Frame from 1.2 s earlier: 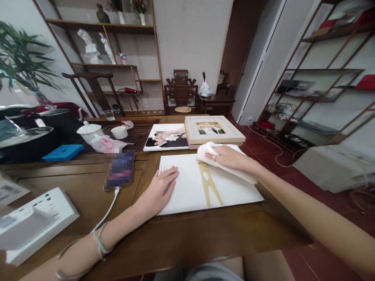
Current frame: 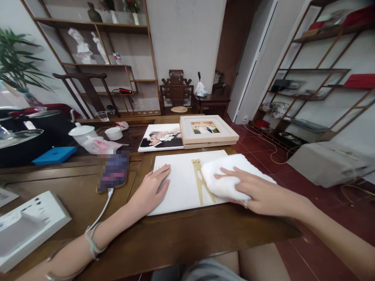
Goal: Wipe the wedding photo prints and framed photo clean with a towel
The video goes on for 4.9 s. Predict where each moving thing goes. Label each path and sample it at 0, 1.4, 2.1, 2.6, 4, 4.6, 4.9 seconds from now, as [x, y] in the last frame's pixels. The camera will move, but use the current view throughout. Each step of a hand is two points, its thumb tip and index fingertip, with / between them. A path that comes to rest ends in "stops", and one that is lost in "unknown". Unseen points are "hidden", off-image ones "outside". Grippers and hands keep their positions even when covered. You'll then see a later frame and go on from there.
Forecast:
white folded towel: [233, 176] [212, 169] [199, 156] [203, 181] [190, 186] [176, 158] [206, 158]
left hand: [169, 180]/[173, 170] [169, 181]/[172, 170] [169, 181]/[173, 170] [168, 181]/[173, 170] [161, 170]/[168, 164] [169, 181]/[176, 175] [169, 181]/[174, 175]
right hand: [242, 201]/[239, 205] [209, 193]/[199, 192] [186, 171]/[184, 169] [195, 210]/[192, 205] [191, 213]/[184, 213] [157, 158]/[162, 158] [188, 155]/[189, 154]

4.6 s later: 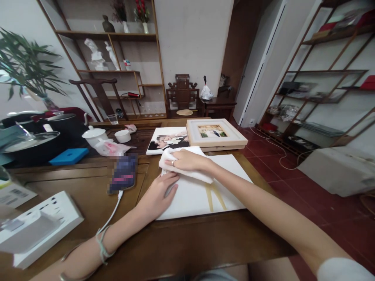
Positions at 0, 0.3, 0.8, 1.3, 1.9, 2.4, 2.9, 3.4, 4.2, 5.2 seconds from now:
white folded towel: [185, 162] [215, 163] [244, 159] [239, 172] [232, 166] [241, 181] [227, 158] [252, 198] [254, 200] [212, 183]
right hand: [167, 161]/[170, 161] [197, 158]/[198, 158] [242, 171]/[238, 177] [251, 186]/[234, 182] [231, 193]/[227, 182] [249, 204]/[243, 207] [225, 173]/[220, 171] [265, 224]/[259, 224] [262, 219]/[248, 214] [214, 208]/[200, 202]

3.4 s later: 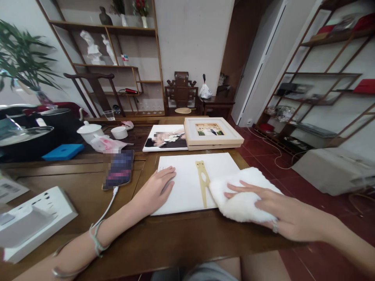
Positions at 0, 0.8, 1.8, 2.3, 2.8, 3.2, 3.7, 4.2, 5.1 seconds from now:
white folded towel: [245, 195] [247, 197] [207, 180] [201, 175] [198, 162] [187, 191] [197, 166] [210, 161] [242, 183]
left hand: [173, 182]/[177, 175] [173, 183]/[178, 176] [173, 182]/[177, 175] [173, 182]/[178, 176] [171, 177]/[174, 166] [159, 165]/[164, 158] [173, 183]/[178, 175] stops
right hand: [256, 219]/[251, 220] [253, 215]/[240, 210] [208, 204]/[194, 199] [198, 199]/[184, 193] [188, 175]/[182, 173] [183, 218]/[171, 216] [181, 162]/[183, 165] [194, 159]/[194, 161] [247, 201]/[233, 204]

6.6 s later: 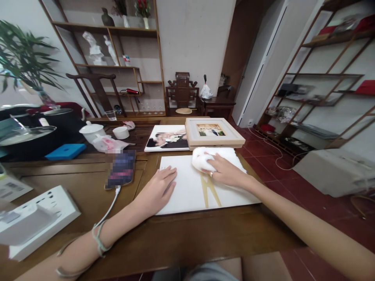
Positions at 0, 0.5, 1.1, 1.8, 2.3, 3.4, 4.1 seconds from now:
white folded towel: [216, 162] [219, 204] [185, 164] [233, 177] [229, 177] [285, 231] [250, 231]
dark wedding print with white back and stand: [204, 182] [204, 182] [204, 182] [204, 182] [200, 181] [224, 152] [183, 201]
right hand: [208, 170]/[200, 168] [223, 236]/[205, 235] [177, 182]/[168, 177] [233, 197]/[223, 201] [227, 198]/[218, 201] [248, 168]/[240, 154] [230, 189]/[219, 185]

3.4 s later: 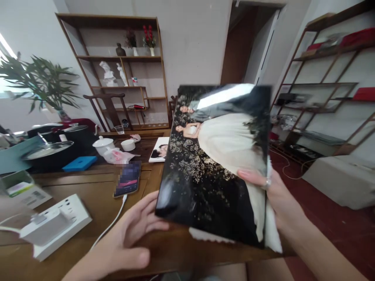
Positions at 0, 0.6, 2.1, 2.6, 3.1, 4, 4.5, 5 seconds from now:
white folded towel: [267, 226] [243, 230] [234, 183] stops
dark wedding print with white back and stand: [216, 160] [184, 204] hidden hidden [160, 197] [161, 164] [165, 166] [168, 163]
white close-up wedding print: [160, 150] [160, 150] [160, 150] [167, 146] [154, 135] [164, 151] [166, 151] [169, 147]
left hand: [151, 241]/[163, 190] [153, 225]/[156, 200] unknown
right hand: [236, 174]/[231, 162] [225, 194]/[217, 191] [186, 160]/[182, 153] [170, 159]/[166, 154] [175, 138]/[170, 137] [175, 158]/[168, 155] [168, 164]/[166, 158] [172, 161]/[170, 156]

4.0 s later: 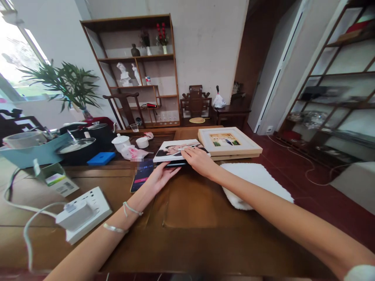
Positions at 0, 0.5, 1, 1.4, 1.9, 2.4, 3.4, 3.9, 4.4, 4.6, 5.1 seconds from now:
white folded towel: [255, 185] [255, 185] [255, 185] [255, 185] [255, 185] [255, 185] [255, 185] [255, 185] [266, 177] [271, 173] [295, 149]
dark wedding print with white back and stand: [175, 163] [178, 164] [181, 162] [181, 160] [184, 160] stops
wood-framed wedding photo with golden backdrop: [226, 140] [226, 140] [226, 140] [226, 140] [226, 140] [225, 140] [231, 106] [212, 138] [188, 179] [195, 196] [220, 211]
left hand: [171, 162]/[171, 153] [174, 163]/[174, 156] [173, 157]/[176, 158] [174, 153]/[178, 155] [173, 155]/[176, 160] [200, 146]/[197, 153] [207, 118]/[207, 118] unknown
right hand: [188, 157]/[181, 154] [181, 163]/[179, 157] [185, 160]/[183, 155] [186, 159]/[183, 155] [226, 136]/[227, 132] [248, 144]/[251, 143] [273, 110]/[268, 115] [267, 218]/[252, 209] [253, 190]/[241, 186] [279, 182]/[265, 178] [303, 177]/[305, 175]

